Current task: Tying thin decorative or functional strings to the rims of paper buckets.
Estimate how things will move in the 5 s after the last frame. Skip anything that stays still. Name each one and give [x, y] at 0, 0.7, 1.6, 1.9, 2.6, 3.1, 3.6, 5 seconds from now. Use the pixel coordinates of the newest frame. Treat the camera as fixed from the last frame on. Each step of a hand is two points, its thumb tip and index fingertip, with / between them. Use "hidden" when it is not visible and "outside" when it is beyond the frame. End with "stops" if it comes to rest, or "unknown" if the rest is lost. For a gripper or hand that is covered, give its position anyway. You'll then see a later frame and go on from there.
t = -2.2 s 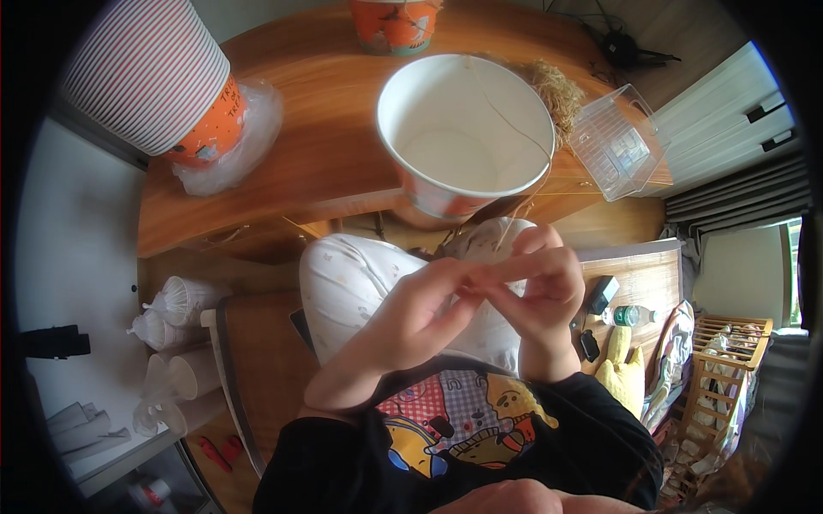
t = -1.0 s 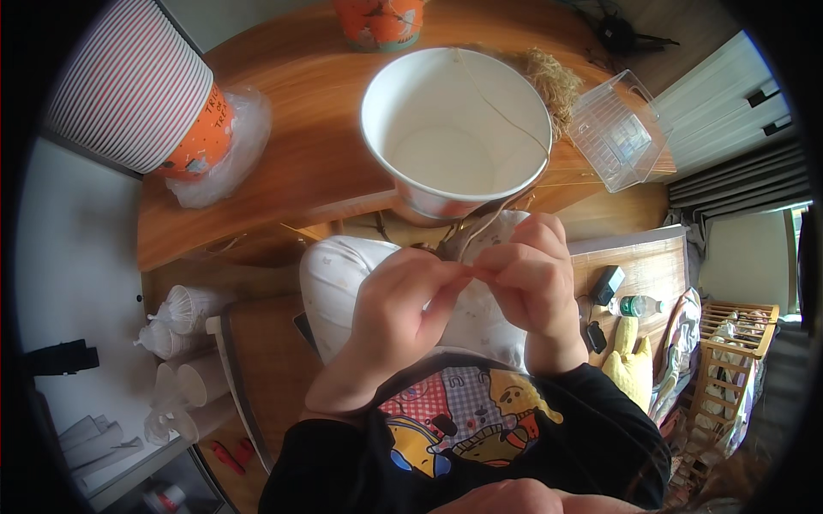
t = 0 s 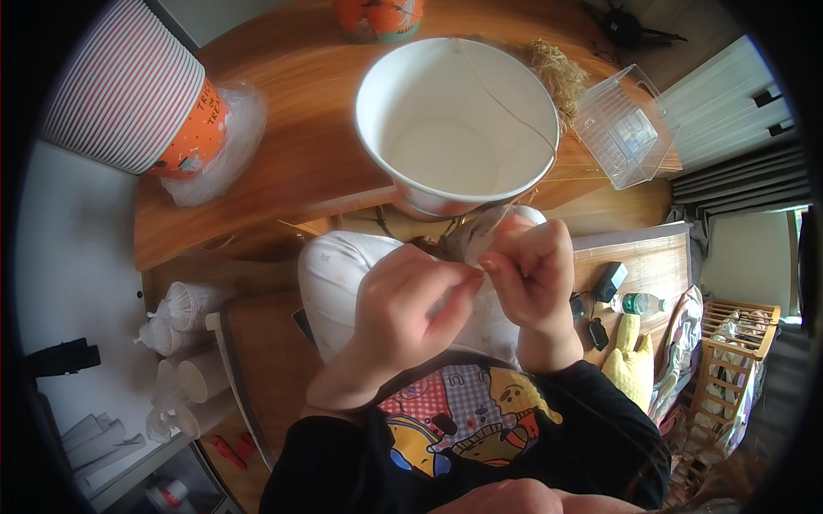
thin twine string: [556, 155] [555, 156] [549, 145] [549, 144] [552, 149] [552, 150] [553, 149] [540, 163]
left hand: [467, 281]/[469, 275] [450, 231]/[448, 239] [460, 214]/[455, 215] [460, 212]/[454, 214] [445, 232]/[458, 214] [438, 218]/[443, 210] [445, 223]/[443, 211] [460, 243]/[457, 216]
right hand: [473, 256]/[513, 256] [517, 289]/[536, 269] [482, 213]/[472, 174] [482, 212]/[465, 177] [481, 270]/[481, 257] [479, 238]/[482, 223] [477, 229]/[493, 216] [474, 238]/[481, 225]

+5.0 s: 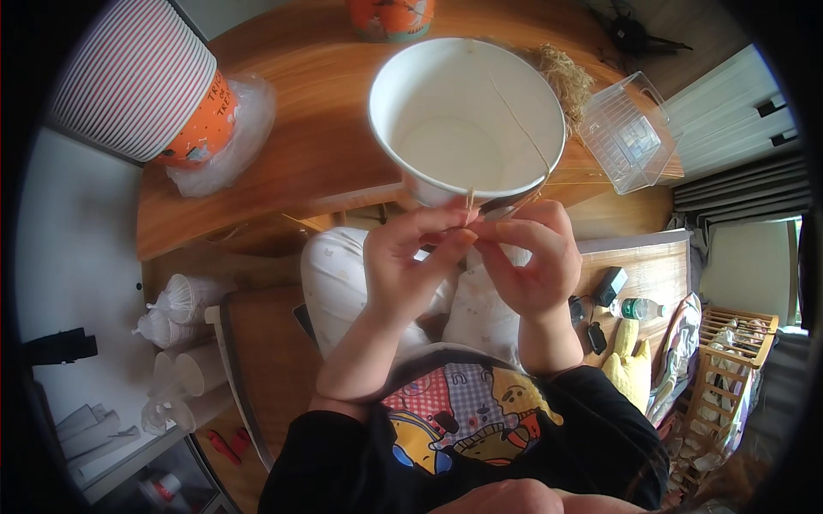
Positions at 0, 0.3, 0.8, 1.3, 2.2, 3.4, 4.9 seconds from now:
orange paper bucket with white interior: [464, 123] [464, 123] [464, 123] [453, 124] stops
thin twine string: [547, 164] [547, 165] [549, 165] [522, 146] [507, 137] [510, 139] [513, 141]
left hand: [466, 240]/[464, 214] [458, 229]/[458, 211] [453, 225]/[451, 203] [452, 220]/[447, 206] [458, 222]/[449, 209] [454, 216]/[449, 206] [455, 223]/[451, 206]
right hand: [480, 236]/[488, 223] [474, 235]/[485, 221] [466, 225]/[495, 223] [464, 219]/[479, 219] [471, 209]/[489, 216] [484, 213]/[511, 225] [480, 213]/[510, 234]

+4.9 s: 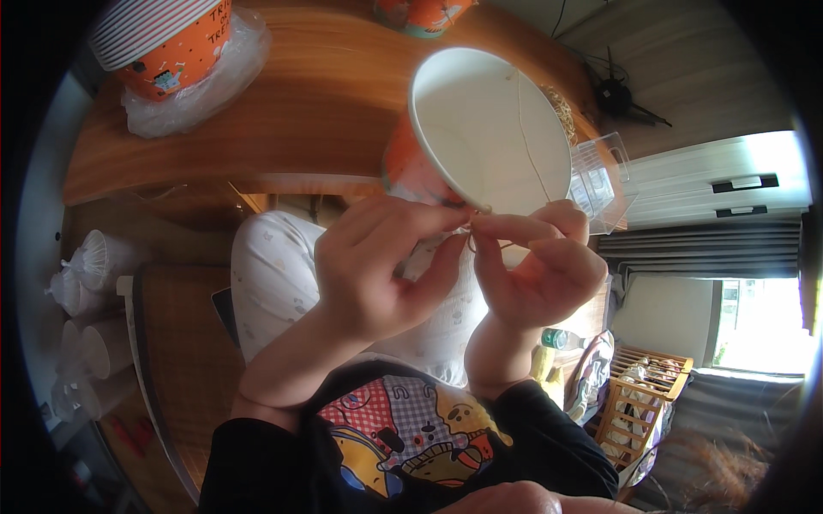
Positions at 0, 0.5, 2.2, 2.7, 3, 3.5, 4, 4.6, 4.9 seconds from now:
thin twine string: [536, 171] [538, 172] [542, 187] [542, 188] [543, 190] [540, 190] [541, 187] [544, 183] [545, 181]
left hand: [452, 236]/[459, 218] [442, 234]/[453, 222] [449, 239]/[454, 220] [448, 239]/[451, 226] [449, 237]/[451, 227] [451, 243]/[454, 234] [451, 236]/[457, 228] [449, 224]/[452, 213] [465, 228]/[462, 213]
right hand: [474, 230]/[510, 257] [474, 227]/[516, 251] [467, 241]/[478, 246] [468, 238]/[477, 226] [470, 241]/[483, 232] [468, 242]/[484, 233] [472, 233]/[504, 271] [463, 234]/[506, 242] [463, 235]/[503, 242]

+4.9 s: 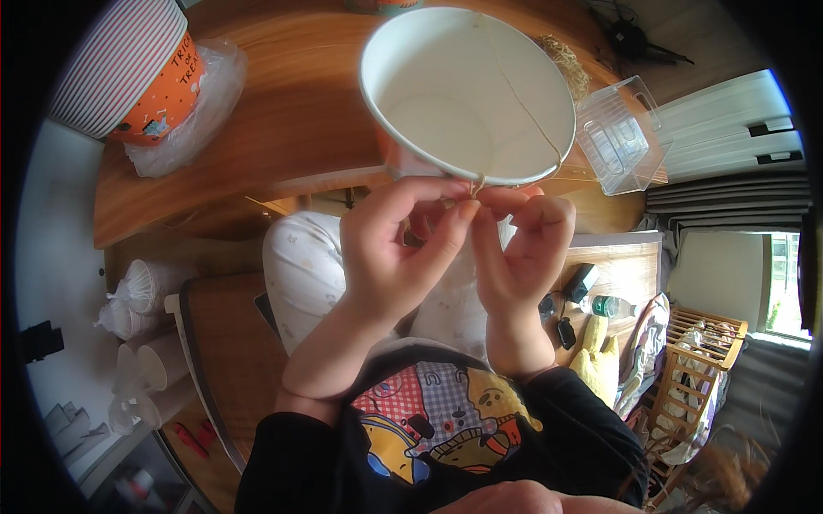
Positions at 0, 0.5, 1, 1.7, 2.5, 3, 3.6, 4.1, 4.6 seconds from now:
thin twine string: [548, 140] [545, 147] [547, 153] [548, 150] [549, 152] [546, 149] [543, 154] stops
left hand: [464, 206]/[459, 190] [465, 207]/[465, 193] [455, 218]/[467, 205] [457, 218]/[467, 203] [462, 197]/[485, 190] [469, 210]/[480, 194] [466, 218]/[480, 208] [470, 225]/[483, 218] [472, 226]/[486, 215]
right hand: [468, 213]/[511, 216] [506, 229]/[530, 242] [498, 223]/[511, 220] [491, 227]/[507, 227] [490, 224]/[522, 232] [511, 223]/[521, 222] [503, 230]/[500, 203] [506, 230]/[507, 211] [503, 236]/[521, 240]

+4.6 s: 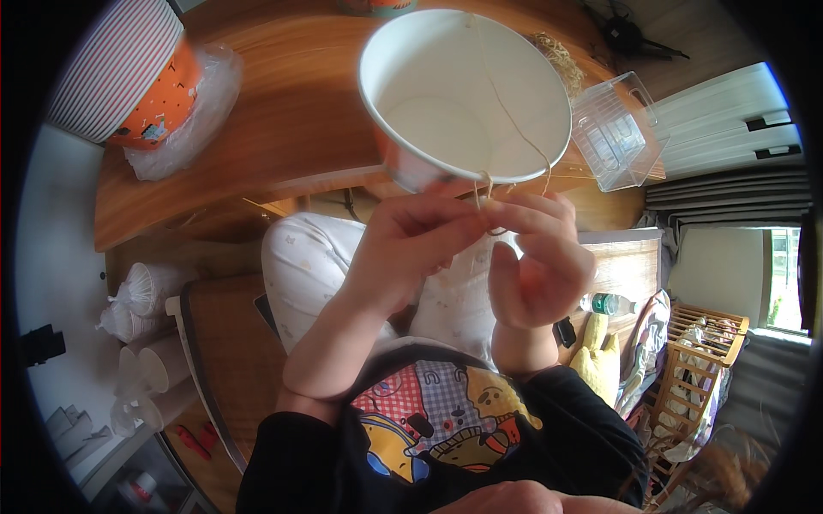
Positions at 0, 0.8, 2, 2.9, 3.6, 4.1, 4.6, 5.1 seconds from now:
thin twine string: [539, 152] [540, 152] [540, 154] [527, 148] [521, 149] [520, 150] stops
left hand: [466, 224]/[480, 212] [470, 201]/[486, 206] [467, 201]/[477, 193] [463, 203]/[474, 207] [455, 203]/[465, 193] [438, 202]/[455, 193] [439, 206]/[455, 204] [463, 213]/[468, 215]
right hand: [497, 233]/[514, 235] [490, 224]/[520, 246] [498, 227]/[531, 210] [484, 217]/[496, 211] [483, 217]/[498, 211] [479, 217]/[493, 213] [478, 219]/[492, 215] [484, 232]/[500, 215]

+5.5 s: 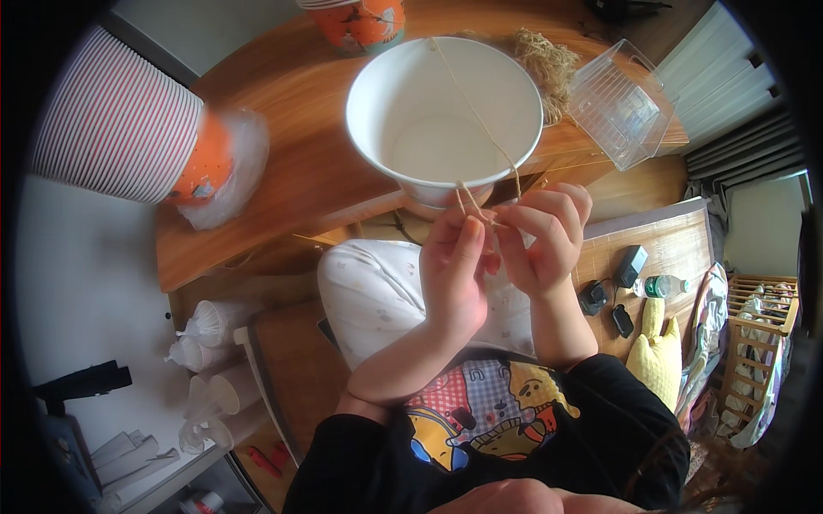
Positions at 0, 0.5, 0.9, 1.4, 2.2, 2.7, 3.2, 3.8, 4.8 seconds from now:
thin twine string: [512, 163] [514, 165] [516, 166] [516, 168] [521, 145] [523, 150] [511, 153] [495, 156] [487, 153]
left hand: [461, 221]/[477, 209] [504, 239]/[490, 223] [492, 226]/[486, 215] [485, 214]/[478, 207] [465, 206]/[468, 194] [460, 214]/[474, 198] [457, 213]/[458, 197] [453, 202]/[459, 188] [444, 188]/[449, 194]
right hand: [496, 225]/[501, 206] [499, 229]/[506, 214] [499, 226]/[508, 217] [507, 227]/[522, 225] [491, 226]/[502, 200] [480, 217]/[486, 203] [469, 231]/[475, 220] [464, 241]/[469, 229] [454, 239]/[459, 229]

